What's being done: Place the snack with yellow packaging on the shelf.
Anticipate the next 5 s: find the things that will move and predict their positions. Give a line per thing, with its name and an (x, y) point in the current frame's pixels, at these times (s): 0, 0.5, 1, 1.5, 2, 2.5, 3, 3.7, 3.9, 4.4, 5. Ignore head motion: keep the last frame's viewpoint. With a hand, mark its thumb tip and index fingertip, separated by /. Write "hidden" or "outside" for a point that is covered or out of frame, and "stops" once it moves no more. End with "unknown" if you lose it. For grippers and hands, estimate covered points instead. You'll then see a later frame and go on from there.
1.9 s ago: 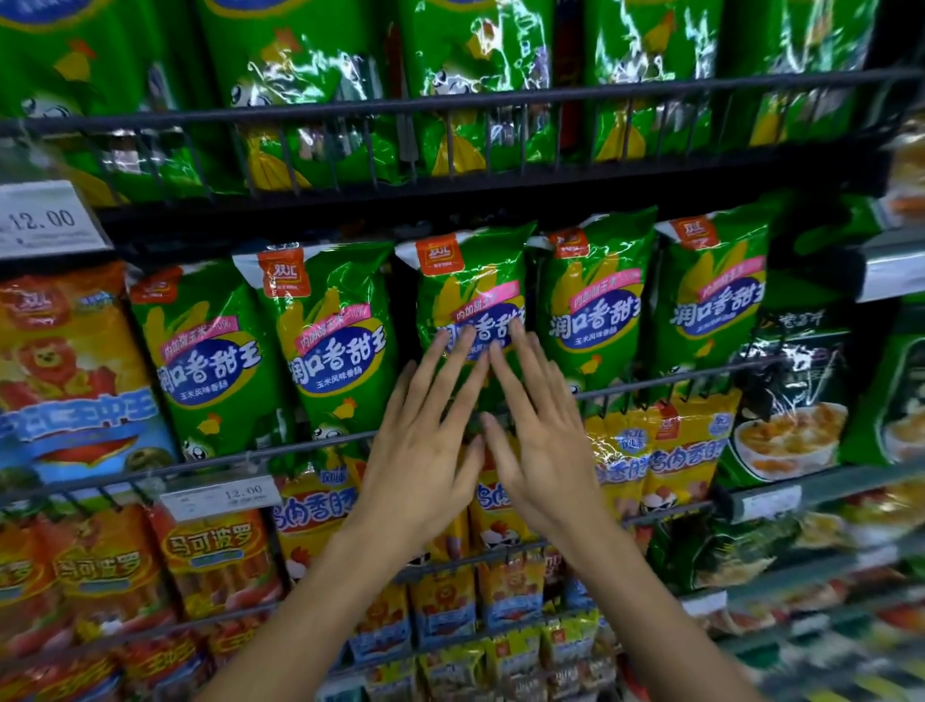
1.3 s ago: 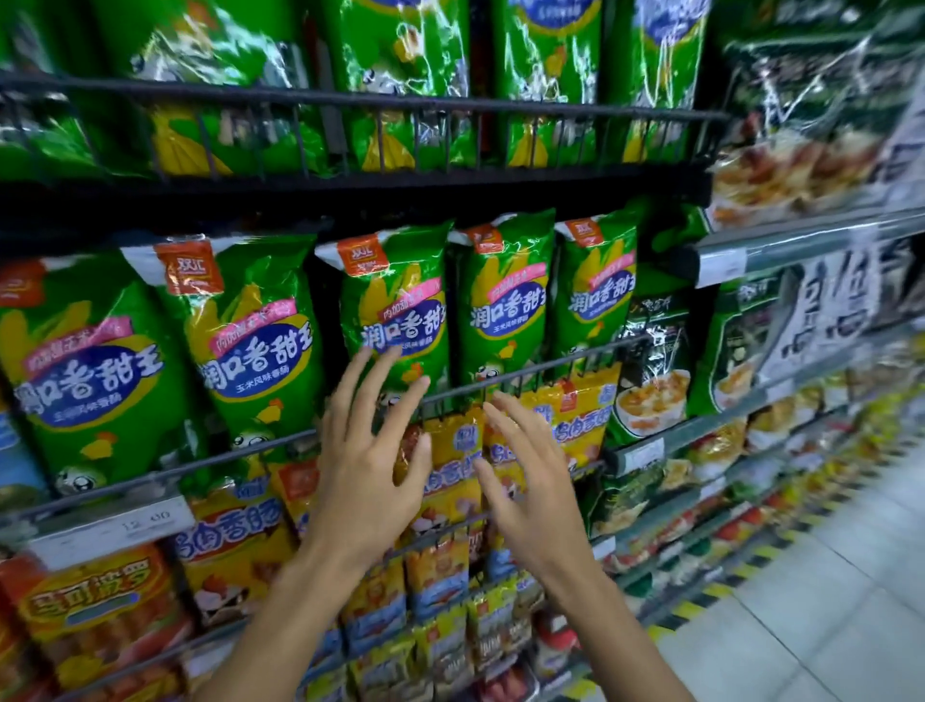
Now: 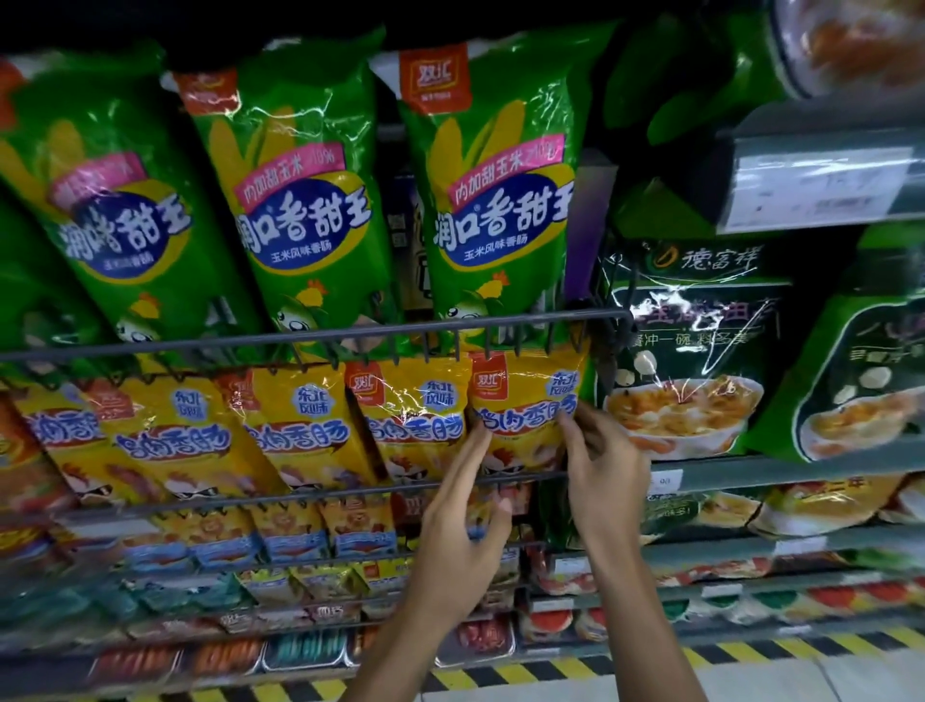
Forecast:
left hand: (511, 494)/(492, 427) (396, 488)/(363, 438) (388, 456)/(362, 426) (384, 443)/(363, 423) (343, 483)/(333, 446) (323, 494)/(302, 434) (267, 504)/(246, 446) (256, 493)/(251, 445) (267, 503)/(250, 447) (279, 519)/(280, 457) (124, 478)/(95, 433)
right hand: (561, 417)/(567, 407) (482, 468)/(490, 438) (448, 456)/(472, 427) (456, 441)/(470, 422) (445, 480)/(449, 448) (319, 502)/(325, 442) (319, 450)/(350, 446) (344, 449)/(360, 461) (339, 452)/(355, 467) (293, 500)/(296, 441) (175, 490)/(223, 428)

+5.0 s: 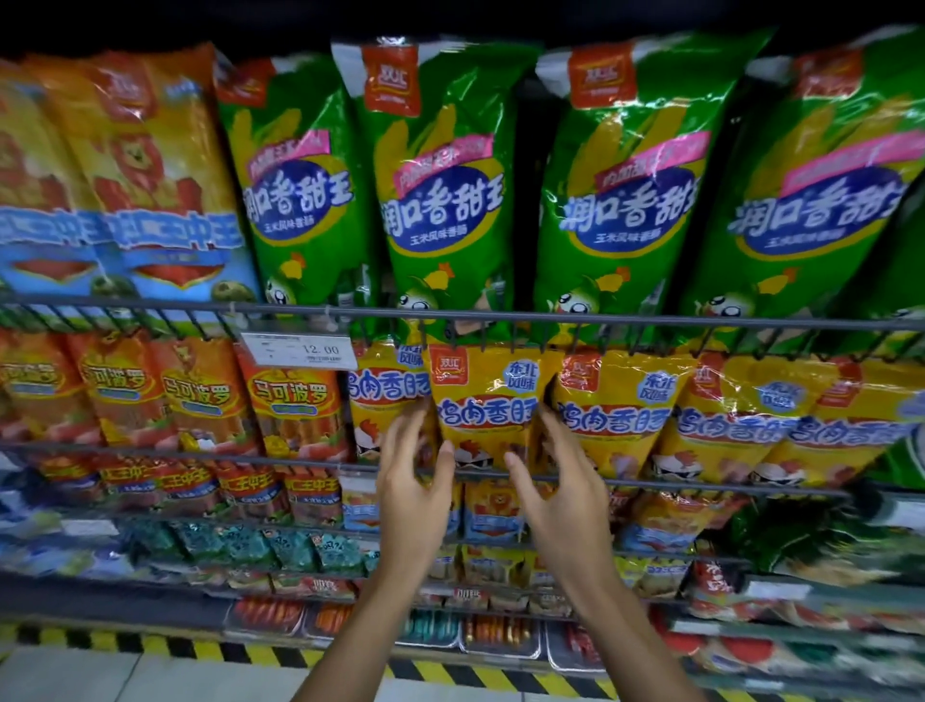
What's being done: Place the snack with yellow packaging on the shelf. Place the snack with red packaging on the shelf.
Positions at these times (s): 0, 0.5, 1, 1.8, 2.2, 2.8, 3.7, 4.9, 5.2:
orange and blue lion sausage pack: (668, 524) (668, 524) (668, 524) (668, 524) (668, 524) (672, 524) (708, 521) (716, 521) (716, 521)
left hand: (451, 440)/(426, 395) (467, 418)/(453, 399) (445, 441)/(434, 400) (457, 479)/(467, 419) (534, 550)/(546, 504) (648, 564)/(606, 514) (691, 529)/(654, 512) (637, 559)/(624, 525) (560, 544)/(522, 511)
right hand: (507, 457)/(540, 404) (534, 422)/(552, 404) (535, 440)/(549, 416) (490, 493)/(511, 430) (653, 585)/(652, 539) (709, 559)/(714, 527) (736, 543)/(733, 550) (741, 583)/(737, 556) (628, 557)/(628, 526)

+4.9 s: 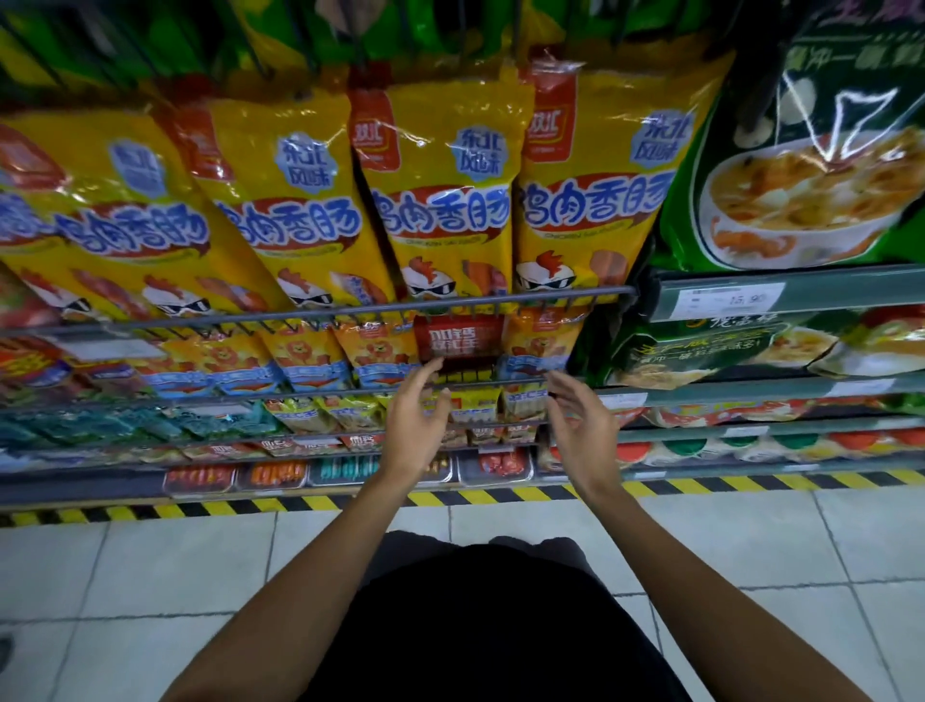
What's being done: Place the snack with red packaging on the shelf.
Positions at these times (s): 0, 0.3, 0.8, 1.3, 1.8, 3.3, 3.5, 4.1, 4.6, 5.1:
orange and blue lion sausage pack: (382, 350) (382, 350) (395, 352) (409, 351) (455, 345) stops
orange and blue lion sausage pack: (308, 356) (308, 356) (308, 356) (308, 356) (308, 356) (310, 356) (314, 354) (323, 354) (347, 351) (358, 351)
left hand: (444, 391)/(437, 359) (369, 386)/(335, 358) (361, 354)/(357, 356) (374, 349)/(369, 344) (417, 361)/(408, 352) (286, 381)/(269, 351) (290, 383)/(272, 351) (284, 351)/(277, 341) (317, 363)/(308, 354) (328, 369)/(324, 360)
right hand: (546, 400)/(550, 375) (432, 389)/(441, 358) (418, 358)/(425, 365) (439, 346)/(445, 340) (478, 391)/(487, 367) (328, 382)/(355, 365) (328, 373)/(346, 375) (354, 357)/(360, 355) (368, 377)/(384, 370) (379, 379)/(404, 365)

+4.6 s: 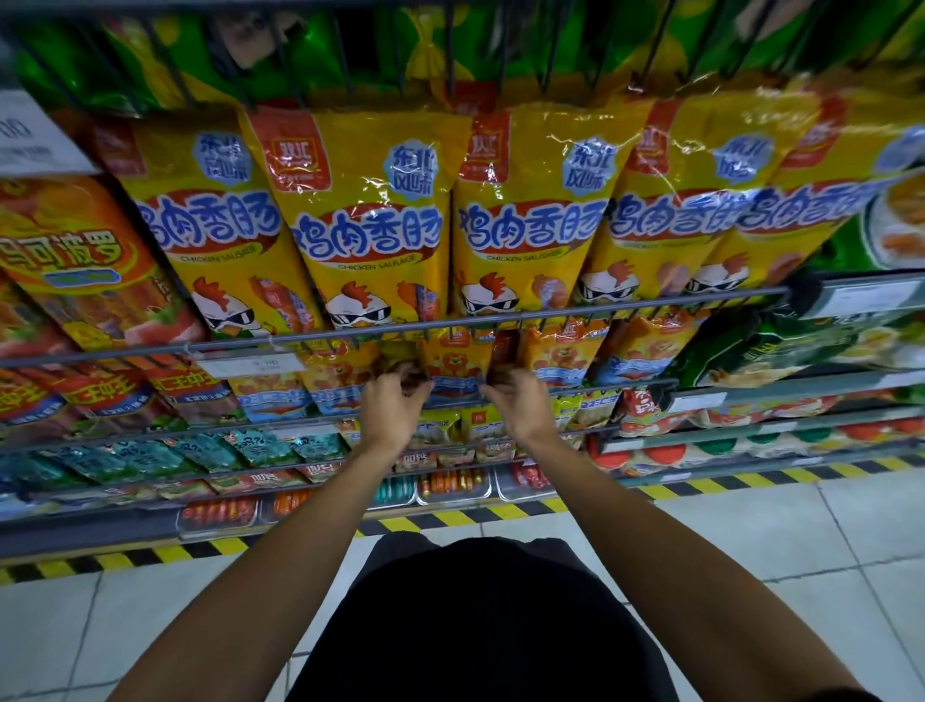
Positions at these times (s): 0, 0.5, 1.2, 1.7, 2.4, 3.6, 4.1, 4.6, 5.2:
orange and blue lion sausage pack: (457, 362) (471, 361) stops
orange and blue lion sausage pack: (338, 376) (338, 376) (338, 376) (350, 379) (362, 376) (385, 372) (395, 372) stops
orange and blue lion sausage pack: (269, 391) (269, 391) (269, 391) (269, 391) (269, 391) (269, 391) (277, 388) (284, 394) (293, 390)
left hand: (432, 375)/(414, 366) (445, 381)/(434, 372) (431, 400)/(414, 375) (316, 403)/(290, 385) (317, 373)/(312, 372) (346, 384)/(341, 373) (229, 405)/(223, 392) (238, 387)/(233, 382) (239, 398)/(244, 396)
right hand: (479, 387)/(489, 380) (493, 388)/(509, 374) (500, 397)/(501, 386) (388, 400)/(401, 374) (389, 368)/(391, 363) (411, 418)/(419, 386) (295, 411)/(309, 394) (301, 384)/(316, 401) (315, 394)/(335, 415)

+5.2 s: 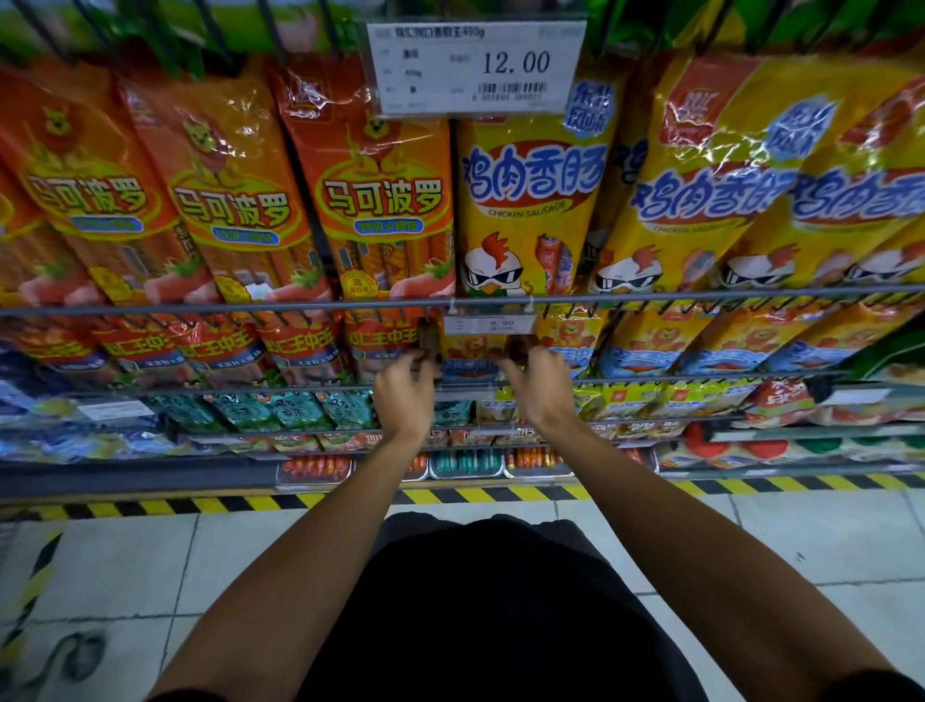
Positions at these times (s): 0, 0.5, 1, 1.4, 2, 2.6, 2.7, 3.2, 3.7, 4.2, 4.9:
left hand: (429, 357)/(427, 355) (464, 366)/(446, 348) (476, 358)/(455, 350) (455, 382)/(442, 355) (416, 404)/(414, 361) (318, 397)/(317, 353) (335, 403)/(339, 355) (367, 370)/(352, 341) (364, 378)/(354, 348) (291, 394)/(288, 358) (298, 419)/(293, 363)
right hand: (500, 358)/(517, 381) (498, 370)/(511, 351) (501, 361)/(514, 371) (512, 376)/(519, 360) (476, 396)/(472, 362) (400, 381)/(421, 348) (392, 368)/(410, 354) (413, 361)/(410, 359) (421, 358)/(422, 353) (416, 377)/(421, 357) (334, 359)/(346, 366)

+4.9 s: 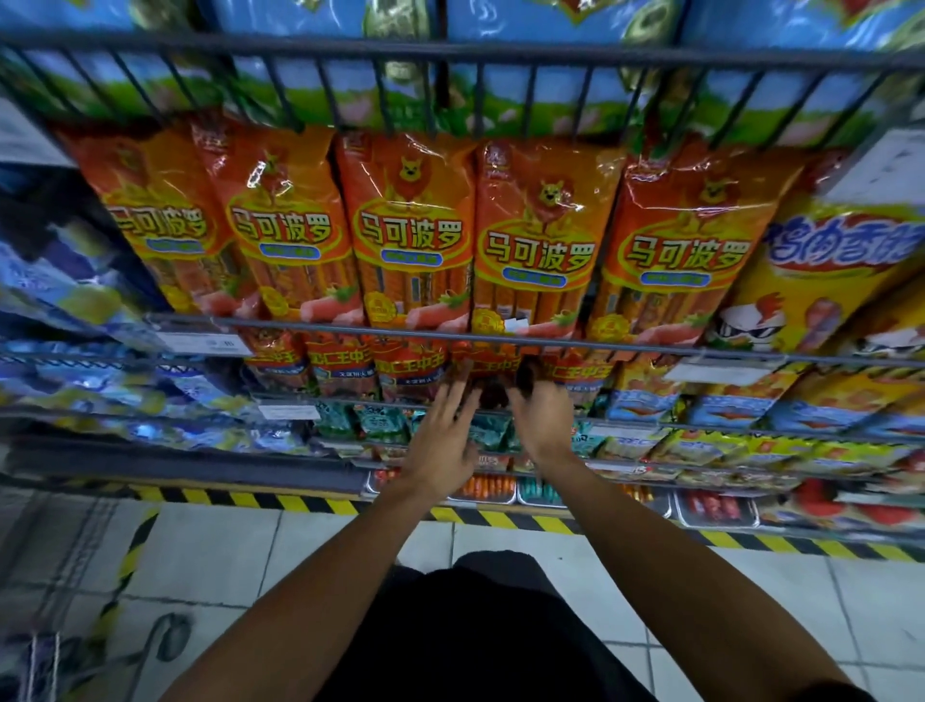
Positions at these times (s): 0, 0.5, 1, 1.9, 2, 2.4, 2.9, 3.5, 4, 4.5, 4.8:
red sausage pack: (277, 362) (277, 362) (277, 362) (277, 362) (277, 362) (277, 362) (267, 377) (254, 377) (250, 377) (235, 375) (235, 375)
left hand: (477, 442)/(476, 387) (475, 438)/(478, 385) (378, 398)/(352, 365) (344, 397)/(342, 364) (310, 403)/(304, 365) (271, 399)/(265, 361) (265, 401)/(230, 360) (234, 396)/(224, 363) (246, 398)/(235, 359) (255, 426)/(241, 372) (283, 412)/(272, 359)
right hand: (511, 386)/(520, 394) (516, 383)/(521, 385) (437, 396)/(456, 375) (425, 386)/(440, 367) (398, 398)/(404, 372) (294, 408)/(310, 368) (271, 385)/(295, 375) (294, 360)/(300, 358) (300, 364)/(300, 360) (308, 401)/(311, 371) (310, 406)/(330, 360)

